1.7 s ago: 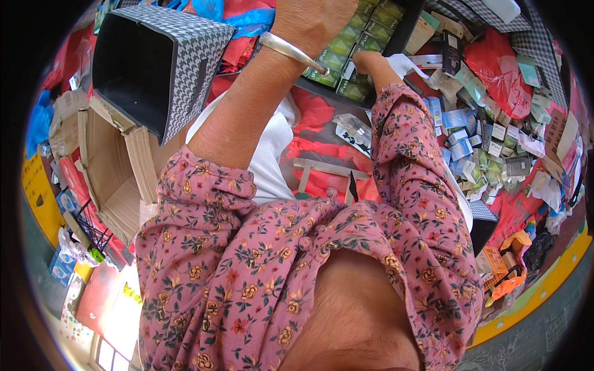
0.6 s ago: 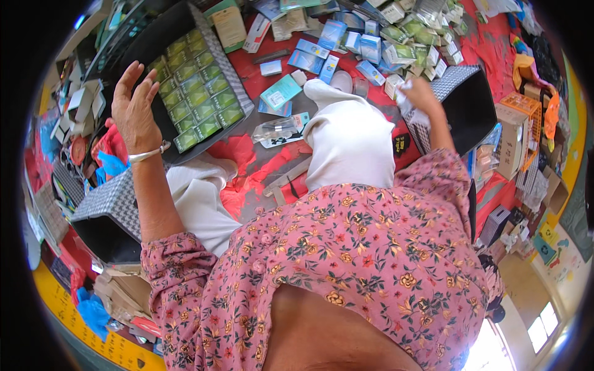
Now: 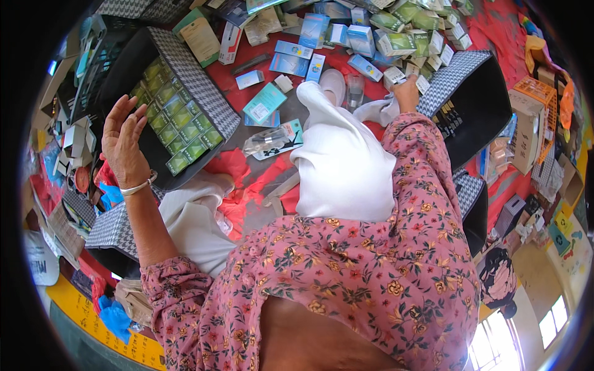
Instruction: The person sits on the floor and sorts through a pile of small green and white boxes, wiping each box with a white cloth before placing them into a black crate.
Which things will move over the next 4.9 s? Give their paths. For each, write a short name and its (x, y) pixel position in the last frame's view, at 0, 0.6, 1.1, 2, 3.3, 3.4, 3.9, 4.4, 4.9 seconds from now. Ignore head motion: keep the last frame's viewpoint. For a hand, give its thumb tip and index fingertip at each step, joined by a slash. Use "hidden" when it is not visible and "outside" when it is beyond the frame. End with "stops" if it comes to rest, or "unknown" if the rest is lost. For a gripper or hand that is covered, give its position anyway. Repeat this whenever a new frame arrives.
white cloth: (379, 111) (391, 99) (205, 115) (205, 54) (207, 135) (205, 139) (155, 120) (151, 145) (186, 83)
small green and white box: (394, 78) (385, 71) (172, 101) (165, 123) (161, 109) (158, 110) (164, 117) (184, 122) (176, 130)
left hand: (131, 112)/(127, 97) (134, 115)/(133, 97) (155, 128)/(145, 85) (141, 142)/(154, 96) (150, 135)/(143, 96) (168, 145)/(143, 98) (188, 138)/(147, 104) (193, 129)/(153, 100) (197, 142)/(133, 103)
right hand: (390, 86)/(409, 80) (387, 74)/(403, 65) (171, 104)/(179, 66) (168, 19)/(178, 14) (155, 104)/(163, 86) (151, 102)/(157, 90) (126, 112)/(132, 97) (135, 140)/(135, 124) (165, 73)/(162, 63)

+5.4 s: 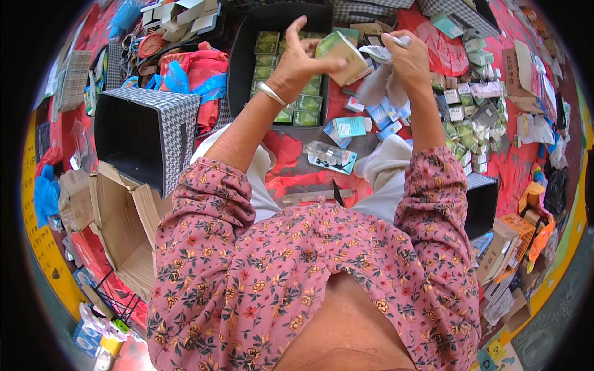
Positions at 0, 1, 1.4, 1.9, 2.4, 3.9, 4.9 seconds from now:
white cloth: (381, 76) (358, 105) (354, 98) (366, 53) (369, 65) (331, 83) (333, 81)
small green and white box: (341, 58) (337, 56) (341, 49) (350, 82) (331, 66) (280, 98) hidden
left hand: (339, 65)/(313, 24) (338, 85)/(338, 16) (344, 83)/(328, 16) (353, 110)/(360, 54) (335, 84)/(327, 17) (221, 34)/(183, 16) (273, 25)/(239, 0)
right hand: (385, 37)/(389, 38) (362, 40)/(348, 55) (357, 46)/(345, 41) (359, 36)/(364, 32) (385, 30)/(391, 30) (287, 96)/(287, 93) (284, 83)/(279, 76)

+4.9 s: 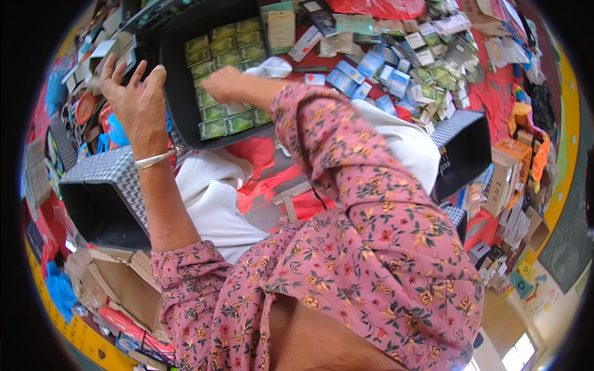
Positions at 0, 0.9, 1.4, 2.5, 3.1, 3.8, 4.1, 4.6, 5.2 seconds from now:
white cloth: (269, 69) (393, 104) (384, 106) (302, 104) (238, 58) (290, 40) (309, 52) (281, 109) (288, 72)
small green and white box: hidden (416, 90) (403, 95) (250, 68) (247, 72) (248, 69) (269, 69) (242, 67) (234, 60)
left hand: (162, 65)/(119, 58) (220, 37)/(190, 13) (235, 44)/(214, 15) (216, 50)/(261, 45) (212, 54)/(245, 45) (271, 84)/(255, 45) (278, 88)/(261, 46) (213, 48)/(237, 41) (213, 51)/(240, 43)
right hand: (219, 93)/(211, 87) (421, 88)/(413, 88) (393, 97)/(400, 93) (249, 75)/(274, 77) (227, 52)/(227, 41) outside (290, 19)/(293, 9) (247, 56)/(249, 56) (266, 21)/(269, 22)

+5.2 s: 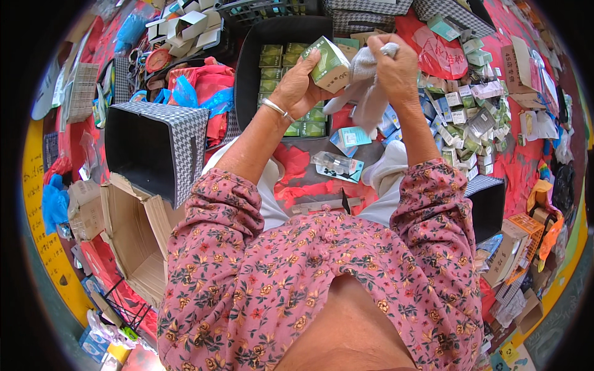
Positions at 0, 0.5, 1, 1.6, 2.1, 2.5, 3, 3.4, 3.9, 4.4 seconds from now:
white cloth: (366, 88) (361, 74) (309, 58) (324, 89) (312, 101) (295, 99) (325, 105) (328, 109) (326, 107) (395, 111)
small green and white box: (328, 65) (339, 85) (321, 81) (292, 55) (276, 72) (269, 81) (276, 102) (294, 105) hidden hidden
left hand: (316, 50)/(334, 55) (329, 61)/(341, 66) (312, 42)/(330, 38) (266, 32)/(264, 25) (272, 37)/(256, 34) (197, 56)/(189, 52) (203, 61)/(197, 55) (218, 56)/(212, 51) (240, 54)/(232, 48) (269, 46)/(269, 37)
right hand: (362, 44)/(362, 47) (350, 43)/(353, 40) (307, 42)/(306, 20) (278, 67)/(305, 51) (286, 68)/(307, 49) (280, 89)/(284, 75) (284, 108)/(284, 103) (290, 106)/(290, 99) (289, 103)/(288, 102) (399, 117)/(401, 117)

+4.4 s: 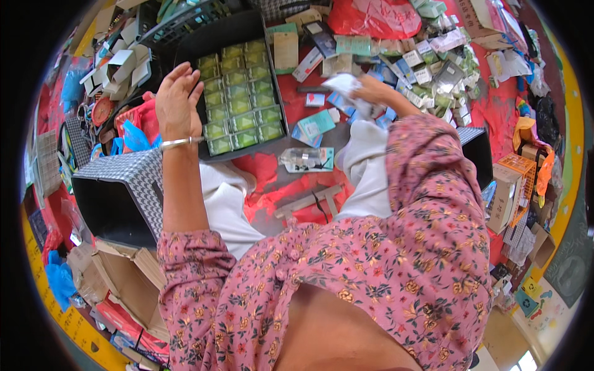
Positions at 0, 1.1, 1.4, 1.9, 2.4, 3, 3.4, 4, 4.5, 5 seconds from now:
white cloth: (348, 91) (409, 142) (393, 137) (386, 109) (311, 118) (299, 57) (277, 80) (334, 57) (302, 40) (311, 69)
small green and white box: hidden (415, 118) (399, 115) (384, 80) (277, 57) (261, 77) (290, 106) (278, 86) (282, 89) (263, 77)
left hand: (188, 76)/(187, 65) (237, 65)/(238, 58) (241, 66)/(243, 60) (258, 70)/(262, 63) (274, 51)/(270, 34) (236, 64)/(262, 62) (269, 76)/(286, 68) (261, 85)/(285, 67) (266, 81)/(290, 71) (269, 98)/(260, 45)
right hand: (353, 96)/(356, 95) (413, 123)/(420, 121) (393, 121)/(398, 123) (384, 93)/(386, 83) (281, 69)/(291, 77) (298, 21)/(297, 23) (272, 62)/(272, 45) (342, 12)/(333, 20) (302, 27)/(297, 25) (315, 20)/(304, 31)

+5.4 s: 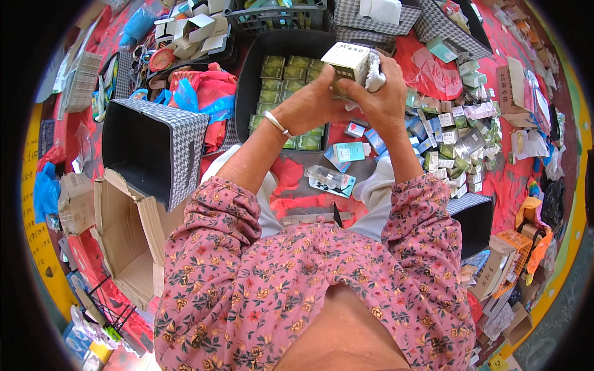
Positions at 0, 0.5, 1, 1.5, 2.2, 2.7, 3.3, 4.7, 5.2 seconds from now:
white cloth: (374, 74) (387, 85) (384, 88) (333, 101) (328, 107) (315, 106) (295, 117) stops
small green and white box: (345, 68) (335, 81) (333, 76) (303, 62) (272, 96) (265, 110) (271, 106) (270, 104) (272, 111)
left hand: (330, 71)/(353, 67) (313, 60)/(345, 68) (304, 53)/(336, 59) (284, 52)/(313, 57) (216, 77)/(219, 74) (210, 82)/(213, 77) (211, 81)/(213, 76) (233, 82)/(238, 74) (237, 76)/(238, 69)
right hand: (344, 83)/(366, 55) (394, 52)/(392, 59) (385, 71)/(389, 59) (317, 83)/(327, 57) (277, 106)/(280, 94) (262, 112)/(257, 110) (283, 103)/(273, 92) (278, 104)/(277, 102) (285, 97)/(282, 91)

